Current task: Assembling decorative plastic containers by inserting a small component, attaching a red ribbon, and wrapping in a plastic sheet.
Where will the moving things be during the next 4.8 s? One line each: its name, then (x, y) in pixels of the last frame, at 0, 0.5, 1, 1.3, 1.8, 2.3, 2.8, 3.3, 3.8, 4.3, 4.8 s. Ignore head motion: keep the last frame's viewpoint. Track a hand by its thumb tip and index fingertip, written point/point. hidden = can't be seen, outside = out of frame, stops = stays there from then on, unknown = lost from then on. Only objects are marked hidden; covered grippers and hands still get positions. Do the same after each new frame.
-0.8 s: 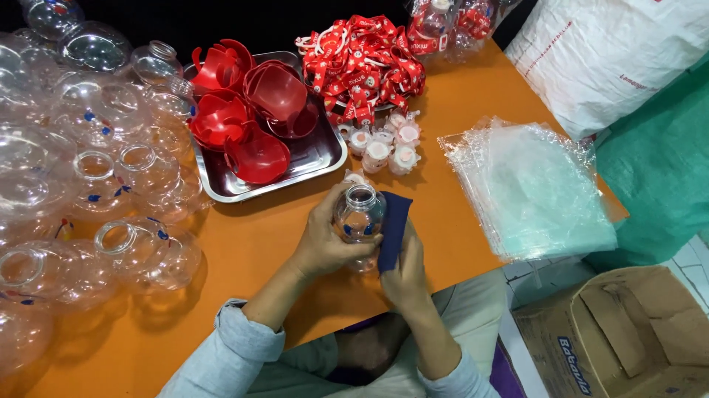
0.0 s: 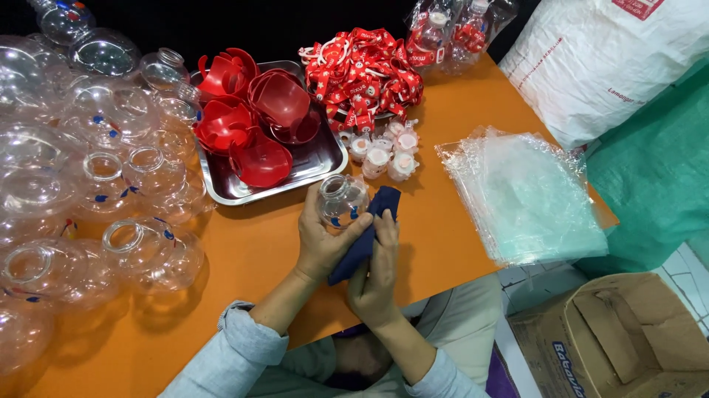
clear plastic figure-shaped bottle: (345, 212) (329, 204) (357, 231) (355, 221) (337, 206) (353, 224) (364, 231) (348, 210) (375, 218) (373, 219) (366, 217)
dark blue cloth: (368, 234) (354, 235) (386, 232) (395, 216) (376, 220) (382, 222) (390, 222) (375, 231) (395, 231) (397, 227) (400, 227)
left hand: (372, 216)/(343, 184) (328, 191)/(320, 179) (362, 236)/(361, 171) (357, 214)/(352, 184) (363, 214)/(327, 180) (368, 234)/(355, 189) (379, 242)/(372, 196) (377, 218)/(348, 187) (352, 208)/(364, 182) (356, 209)/(364, 181) (349, 209)/(364, 201)
right hand: (365, 250)/(361, 230) (339, 255)/(377, 218) (378, 224)/(361, 229) (396, 212)/(364, 207) (366, 232)/(400, 197) (379, 225)/(374, 230) (389, 222)/(384, 235) (350, 253)/(369, 206) (380, 228)/(381, 209) (366, 227)/(370, 209) (386, 230)/(374, 247)

